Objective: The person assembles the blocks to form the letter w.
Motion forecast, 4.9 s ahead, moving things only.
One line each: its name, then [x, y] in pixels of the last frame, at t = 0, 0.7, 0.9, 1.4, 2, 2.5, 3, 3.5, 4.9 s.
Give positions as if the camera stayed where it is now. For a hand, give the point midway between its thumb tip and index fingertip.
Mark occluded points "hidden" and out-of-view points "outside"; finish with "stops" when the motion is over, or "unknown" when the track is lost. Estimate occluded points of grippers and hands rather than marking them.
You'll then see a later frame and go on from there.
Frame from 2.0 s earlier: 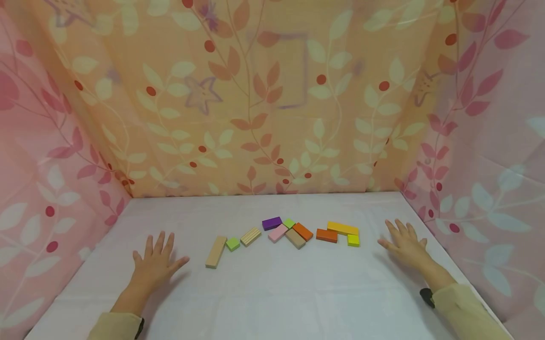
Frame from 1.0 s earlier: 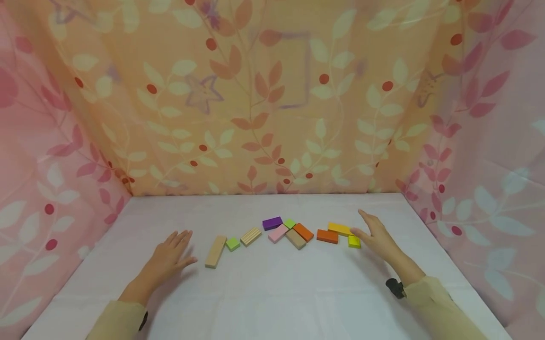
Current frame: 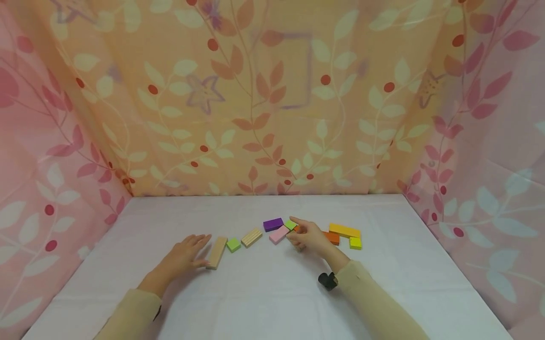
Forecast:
long plain wooden block: [217, 252] [218, 252] [218, 252] [218, 252] [217, 253] [217, 253] [217, 254] [225, 268] [256, 263]
left hand: [206, 251] [213, 252] [213, 254] [214, 253] [214, 256] [215, 256] [214, 257] [224, 267] [257, 270]
right hand: [287, 227] [251, 237] [250, 237] [250, 237] [254, 241] [252, 237] [248, 238] stops

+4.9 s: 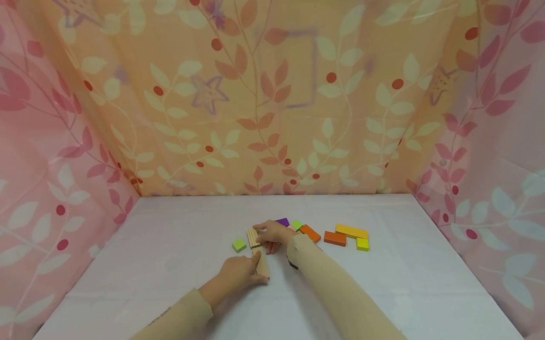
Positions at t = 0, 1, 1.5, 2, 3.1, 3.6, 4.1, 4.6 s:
small green square block: [238, 245] [238, 245] [238, 245] [238, 245] [239, 245] [249, 234] [277, 248] [286, 266]
left hand: [262, 271] [262, 268] [262, 269] [260, 274] [260, 278] [258, 272] [254, 255] [257, 253]
right hand: [253, 236] [253, 237] [253, 237] [253, 236] [239, 246] [249, 237] [277, 252] [287, 270]

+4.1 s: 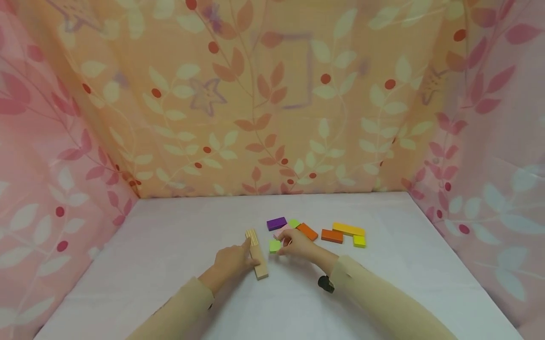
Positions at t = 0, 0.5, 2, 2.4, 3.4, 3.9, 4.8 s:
small green square block: [275, 246] [284, 264] [277, 280] stops
right hand: [275, 250] [285, 268] [277, 285] [276, 284] [277, 270] [286, 240] [285, 232]

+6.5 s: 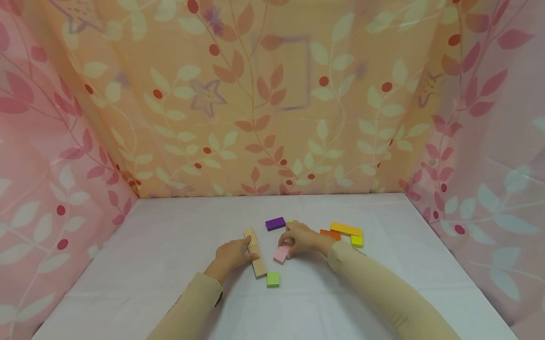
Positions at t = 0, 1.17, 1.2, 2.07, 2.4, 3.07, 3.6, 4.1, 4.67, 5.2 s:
pink block: [282, 252] [282, 254] [282, 254] [285, 262] stops
right hand: [281, 253] [283, 252] [283, 252] [284, 261] [284, 261] [283, 223] [277, 222] [278, 224] [278, 220] [278, 233]

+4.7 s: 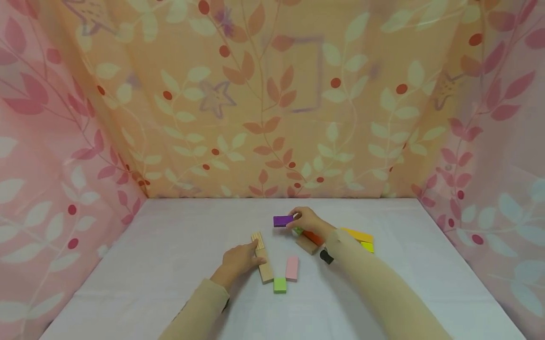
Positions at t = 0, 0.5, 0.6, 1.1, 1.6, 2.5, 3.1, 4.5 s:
purple block: [283, 221] [283, 236] [284, 236] [295, 233] [294, 240] [294, 244] stops
orange block: [313, 237] hidden hidden hidden [323, 225] stops
right hand: [286, 224] [286, 237] [287, 237] [297, 229] [292, 234] [291, 241] [290, 242] [294, 239]

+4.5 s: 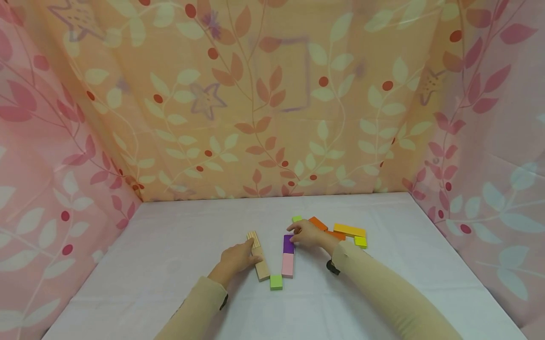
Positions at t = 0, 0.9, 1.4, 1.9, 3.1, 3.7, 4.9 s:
small green square block: [297, 219] [298, 220] [297, 221] [297, 226] [298, 231] stops
left hand: [256, 251] [286, 254] stops
right hand: [288, 236] [299, 221] [298, 223] [298, 228] [301, 227] [312, 234] [310, 238]

